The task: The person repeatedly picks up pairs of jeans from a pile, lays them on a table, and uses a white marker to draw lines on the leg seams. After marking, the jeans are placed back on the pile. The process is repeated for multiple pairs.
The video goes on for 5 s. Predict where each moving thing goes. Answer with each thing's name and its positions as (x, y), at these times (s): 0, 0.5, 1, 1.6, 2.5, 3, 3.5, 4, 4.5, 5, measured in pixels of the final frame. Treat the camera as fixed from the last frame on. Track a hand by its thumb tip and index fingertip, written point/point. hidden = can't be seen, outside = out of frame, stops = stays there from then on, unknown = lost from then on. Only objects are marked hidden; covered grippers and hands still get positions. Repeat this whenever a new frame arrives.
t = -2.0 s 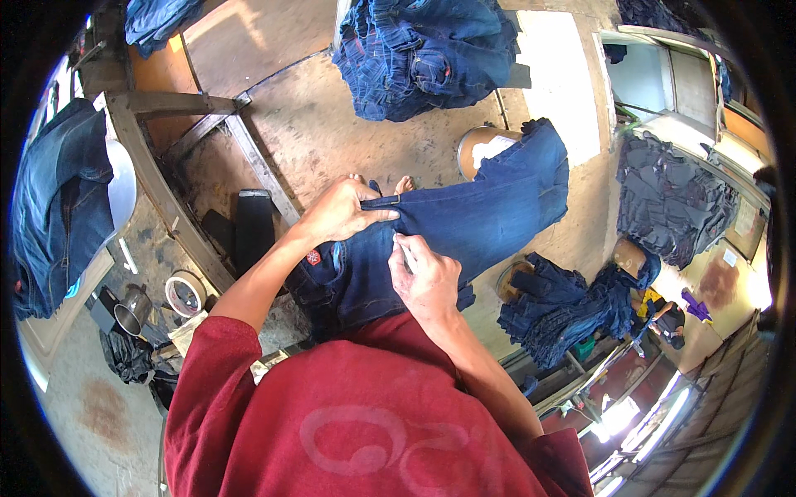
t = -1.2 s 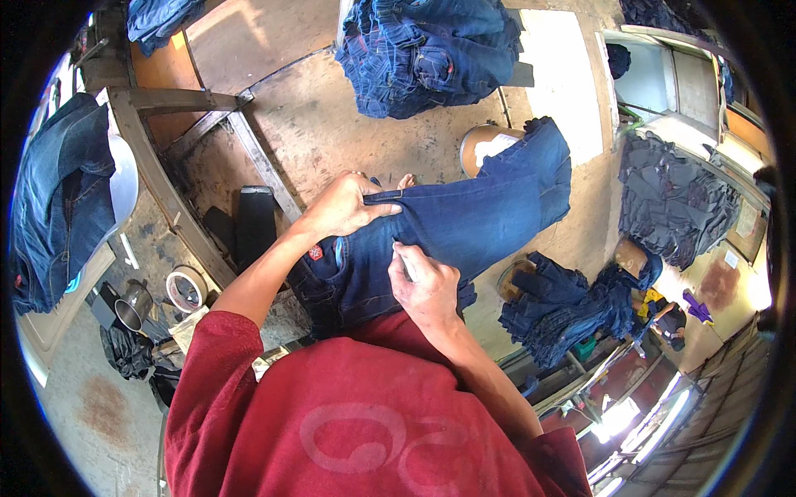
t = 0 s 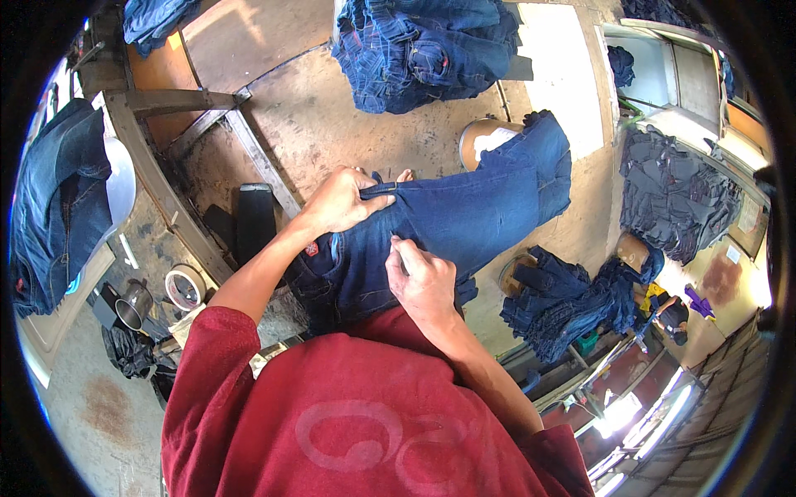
dark blue jeans: (417, 231) (416, 231) (416, 229) (425, 224) (404, 212) (422, 240) (408, 254) (417, 259) (409, 254) (407, 255)
white marker: (400, 255) (401, 259) (407, 257) (430, 247) (469, 230) (482, 260) (434, 320) (427, 323) (422, 319) (419, 313)
left hand: (385, 203)/(374, 203) (388, 202)/(380, 201) (385, 203)/(374, 200) (379, 201)/(368, 190) (330, 284)/(300, 269) (371, 282)/(386, 267) (370, 320)/(374, 289) (378, 326)/(382, 302) (370, 318)/(376, 294) (374, 317)/(378, 296)
right hand: (394, 250)/(397, 246) (399, 256)/(400, 252) (401, 252)/(403, 249) (392, 256)/(396, 253) (470, 238)/(470, 231) (488, 266)/(487, 259) (431, 321)/(435, 322) (426, 323)/(437, 323) (425, 321)/(427, 314) (424, 317)/(427, 310)

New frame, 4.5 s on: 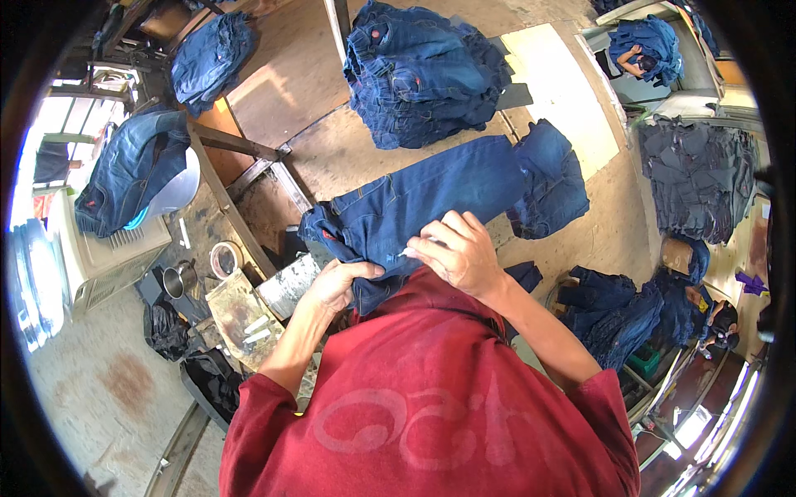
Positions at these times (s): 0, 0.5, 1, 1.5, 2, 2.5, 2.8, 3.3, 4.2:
dark blue jeans: (404, 214) (401, 212) (397, 214) (394, 214) (394, 214) (412, 215) (425, 210) (418, 208) (458, 183)
white marker: (412, 252) (407, 244) (399, 240) (396, 241) (395, 240) (462, 167) (502, 179) (481, 172) (480, 171)
left hand: (376, 273)/(381, 255) (377, 270)/(382, 253) (378, 268)/(379, 243) (380, 272)/(384, 247) (380, 275)/(381, 247) (384, 261)/(383, 240) (418, 228)/(421, 227) (378, 239)/(346, 235) (459, 221)/(441, 205)
right hand: (415, 255)/(415, 245) (413, 249)/(413, 240) (401, 239)/(404, 229) (399, 243)/(402, 233) (399, 241)/(400, 231) (464, 172)/(464, 171) (504, 184)/(504, 178) (484, 180)/(478, 177) (481, 176)/(476, 176)

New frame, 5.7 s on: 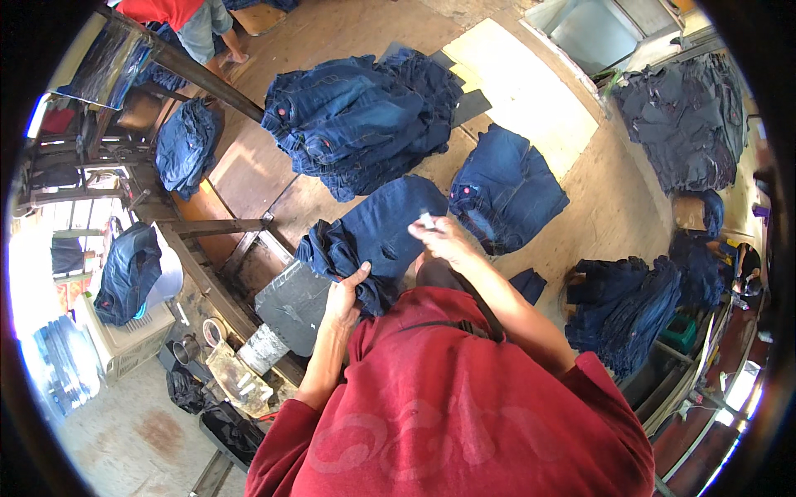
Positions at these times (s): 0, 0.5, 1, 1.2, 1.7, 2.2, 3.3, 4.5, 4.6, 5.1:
white marker: (427, 221) (399, 255) (398, 255) (399, 252) (385, 265) (393, 268) (462, 219) (448, 250) (474, 230) (483, 201)
left hand: (368, 263)/(367, 251) (378, 288)/(384, 265) (380, 285)/(391, 261) (379, 284)/(390, 262) (375, 286)/(386, 264) (372, 290)/(378, 273) (358, 315)/(348, 300) (352, 271)/(353, 258) (383, 291)/(378, 268) (334, 303)/(338, 294)
right hand: (409, 229)/(414, 233) (401, 267)/(408, 262) (396, 269)/(403, 265) (399, 262)/(405, 258) (393, 276)/(397, 269) (408, 281)/(409, 275) (442, 225)/(451, 227) (424, 265)/(428, 264) (452, 229)/(455, 241) (465, 191)/(463, 203)

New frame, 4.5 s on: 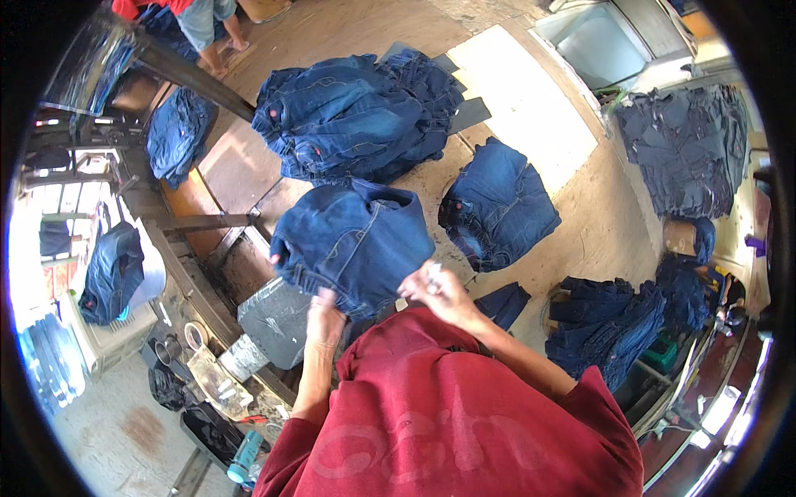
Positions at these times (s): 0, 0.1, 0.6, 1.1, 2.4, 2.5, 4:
dark blue jeans: (351, 246) (356, 253) (356, 262) (361, 252) (328, 282) (327, 282) (338, 281)
white marker: (434, 276) (462, 256) (474, 221) (465, 219) (320, 294) (318, 295) (325, 297)
left hand: (335, 288)/(337, 272) (366, 308)/(362, 284) (315, 316)/(321, 306) (355, 310)/(347, 280) (319, 218)/(309, 234) (322, 217)/(312, 230) (320, 213)/(317, 209)
right hand: (408, 290)/(413, 289) (440, 253)/(442, 265) (457, 211)/(453, 221) (459, 203)/(449, 207) (335, 298)/(327, 287) (327, 302)/(318, 295) (332, 305)/(326, 298)

